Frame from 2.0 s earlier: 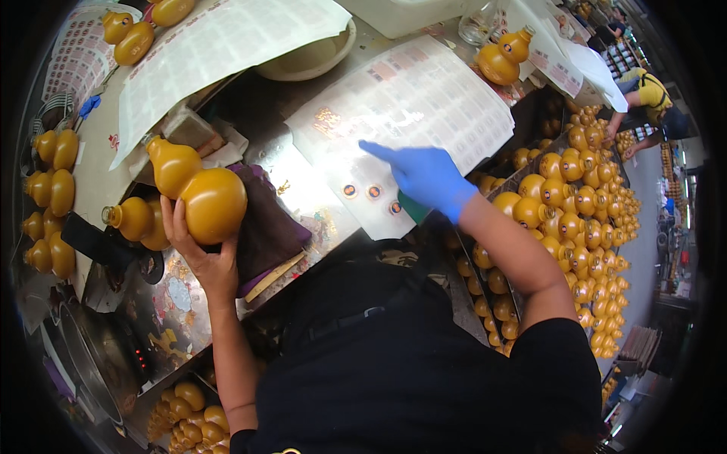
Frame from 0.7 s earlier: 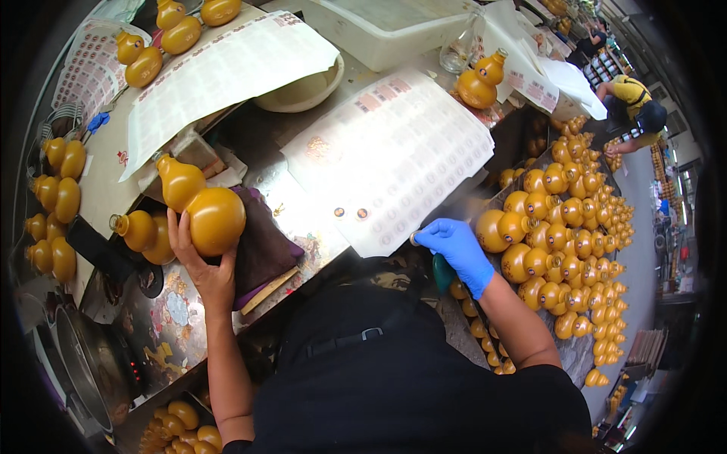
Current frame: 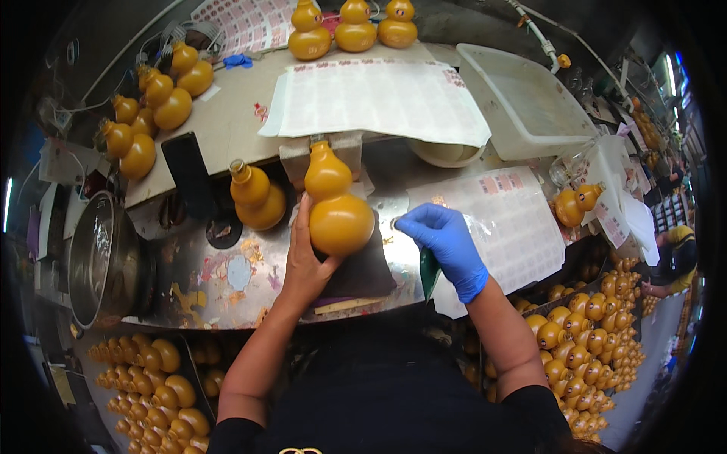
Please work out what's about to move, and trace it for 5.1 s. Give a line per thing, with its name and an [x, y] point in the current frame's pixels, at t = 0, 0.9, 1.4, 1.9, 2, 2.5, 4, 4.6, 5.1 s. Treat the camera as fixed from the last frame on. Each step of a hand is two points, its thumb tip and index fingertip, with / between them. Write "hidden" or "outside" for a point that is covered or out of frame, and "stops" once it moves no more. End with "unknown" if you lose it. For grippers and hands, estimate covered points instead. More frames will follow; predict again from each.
yellow gourd-shaped bottle: [336, 205] [339, 210] [335, 207] [336, 208] [336, 209] [336, 206] [355, 187] stops
green squeegee: [428, 271] [421, 268] [389, 275] [395, 279] [393, 285] [395, 286] [470, 290] [474, 286] [468, 287]
round logo decal: [396, 224] [384, 221] [344, 235] [345, 234] [344, 234] [345, 234] [343, 241] stops
left hand: [344, 248]/[303, 196] [350, 254]/[315, 199] [354, 253]/[314, 197] [332, 228]/[306, 190] [335, 226]/[308, 188] [335, 229]/[309, 195] outside outside outside
right hand: [401, 225]/[402, 225] [389, 224]/[390, 224] [352, 237]/[348, 210] [363, 227]/[371, 202] [356, 237]/[371, 205] [351, 235]/[366, 205] [458, 253]/[445, 237] stops

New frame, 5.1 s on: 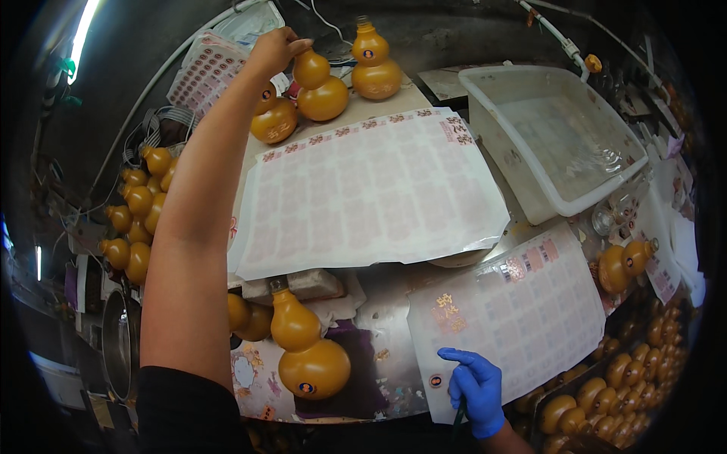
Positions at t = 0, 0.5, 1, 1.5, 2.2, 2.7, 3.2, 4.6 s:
green squeegee: [459, 415] [455, 415] [454, 416] [454, 417] [454, 417] [442, 429] outside hidden
left hand: [312, 43]/[294, 43] [312, 42]/[295, 43] [248, 75]/[256, 66] [257, 69]/[240, 76] [245, 75]/[245, 66] [235, 71]/[236, 46] outside [381, 434]/[390, 423]
right hand: [457, 369]/[442, 354] [450, 373]/[439, 356] [448, 375]/[439, 357] [453, 369]/[440, 355] [451, 369]/[438, 357] [428, 389]/[417, 369] outside unknown

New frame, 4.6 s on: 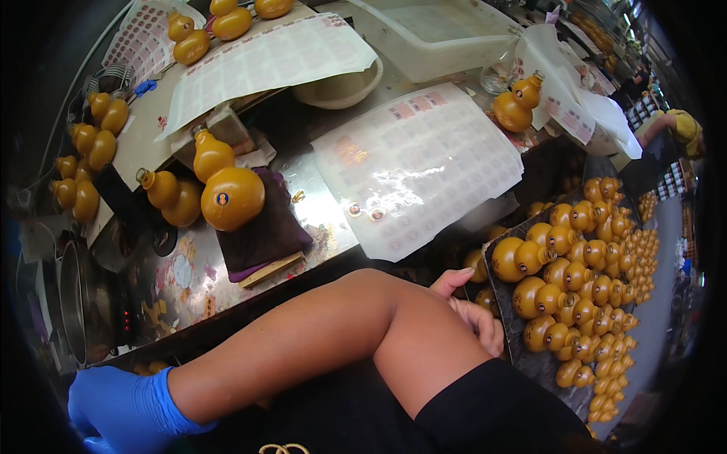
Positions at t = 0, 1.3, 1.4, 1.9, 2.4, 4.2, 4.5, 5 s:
yellow gourd-shaped bottle: [225, 182] [225, 182] [225, 182] [220, 183] [218, 183] [176, 179] [176, 179] [159, 180]
green squeegee: hidden [228, 322] [283, 224] [298, 226] [301, 225] [268, 246] [300, 201] [328, 212]
round logo decal: [222, 199] [222, 199] [222, 199] [234, 201] [234, 204] [205, 205] [241, 156] [274, 152]
left hand: [312, 271]/[318, 256] [320, 324]/[332, 316] [218, 267]/[222, 256] [227, 209]/[201, 178] [214, 206]/[199, 179] [206, 212]/[195, 195] [241, 231]/[215, 188] [152, 234]/[161, 202]

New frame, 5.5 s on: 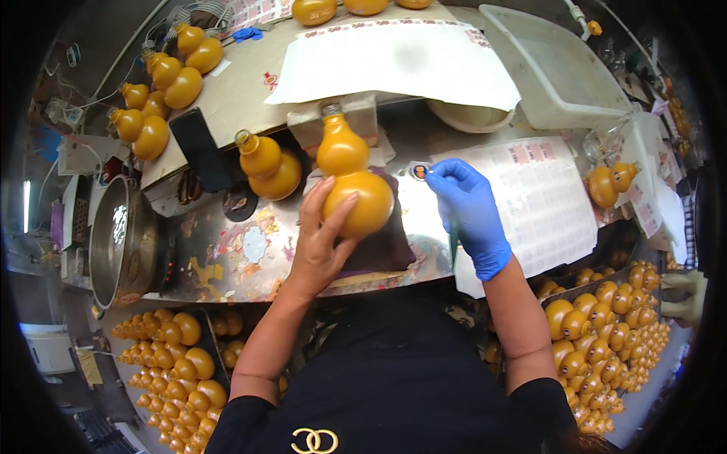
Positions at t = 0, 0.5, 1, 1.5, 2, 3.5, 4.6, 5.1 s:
yellow gourd-shaped bottle: [351, 179] [351, 174] [359, 172] [365, 179] [366, 180] [341, 179] stops
green squeegee: [453, 241] [457, 123] [537, 141] [496, 258] [527, 235] [465, 255] [417, 251] [416, 253]
round logo decal: [420, 171] [434, 76] stops
gold text and barcode decal: [468, 177] [468, 177] [468, 177] [468, 177] [468, 177] [412, 199] [361, 198] [362, 198]
left hand: [354, 232]/[346, 190] [356, 232]/[349, 191] [356, 228]/[325, 180] [348, 221]/[319, 176] [344, 219]/[316, 176] [358, 229]/[327, 170] [348, 208]/[324, 166] [347, 207]/[325, 166]
right hand: [433, 174]/[436, 179] [434, 81]/[446, 79] [532, 99]/[527, 97] [493, 216]/[476, 194] [534, 199]/[521, 175] [428, 197]/[432, 198] [366, 202]/[373, 176] [369, 200]/[377, 176]

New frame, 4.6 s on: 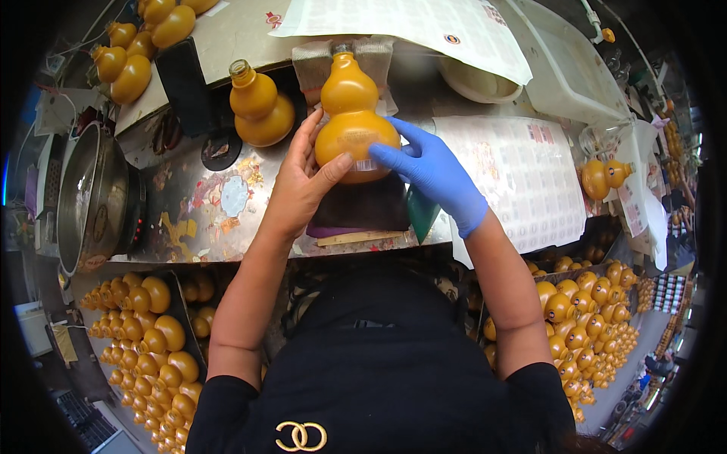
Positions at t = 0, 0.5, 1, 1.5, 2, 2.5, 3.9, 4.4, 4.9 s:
green squeegee: [421, 212] [418, 215] [418, 219] [416, 217] [418, 218] [420, 217] [403, 184] [415, 204] [428, 188]
left hand: [352, 156]/[323, 112] [351, 154]/[325, 111] [352, 154]/[325, 113] [351, 158]/[325, 114] [355, 160]/[327, 116] [353, 159]/[326, 116] [354, 145]/[328, 105] [355, 134]/[328, 104] [338, 125]/[327, 105]
right hand: [373, 151]/[377, 128] [375, 150]/[380, 128] [374, 155]/[378, 129] [373, 157]/[379, 129] [375, 156]/[381, 133] [382, 143]/[377, 137] [397, 196]/[394, 168] [365, 145]/[388, 120] [380, 124]/[377, 133]

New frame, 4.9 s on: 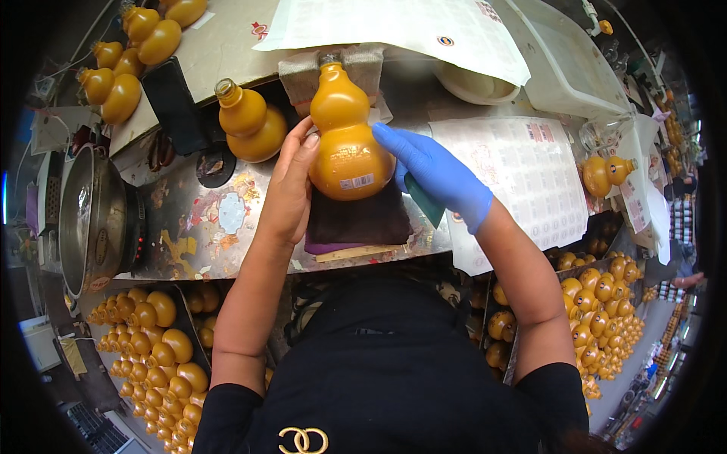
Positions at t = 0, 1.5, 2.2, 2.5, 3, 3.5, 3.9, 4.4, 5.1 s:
green squeegee: [425, 201] [422, 186] [415, 215] [415, 220] [369, 136] [379, 114] [385, 157] [413, 144] [364, 144]
left hand: [328, 143]/[318, 118] [335, 135]/[326, 116] [322, 139]/[314, 118] [329, 150]/[313, 120] [334, 170]/[315, 126] [344, 140]/[321, 115] [336, 148]/[316, 118] [318, 139]/[322, 115] [308, 139]/[322, 119]
right hand: [372, 139]/[371, 144] [352, 141]/[366, 155] [367, 144]/[372, 144] [368, 154]/[369, 153] [366, 132]/[363, 109] [376, 114]/[385, 92] [385, 148]/[396, 120] [405, 151]/[414, 125] [361, 145]/[357, 121]

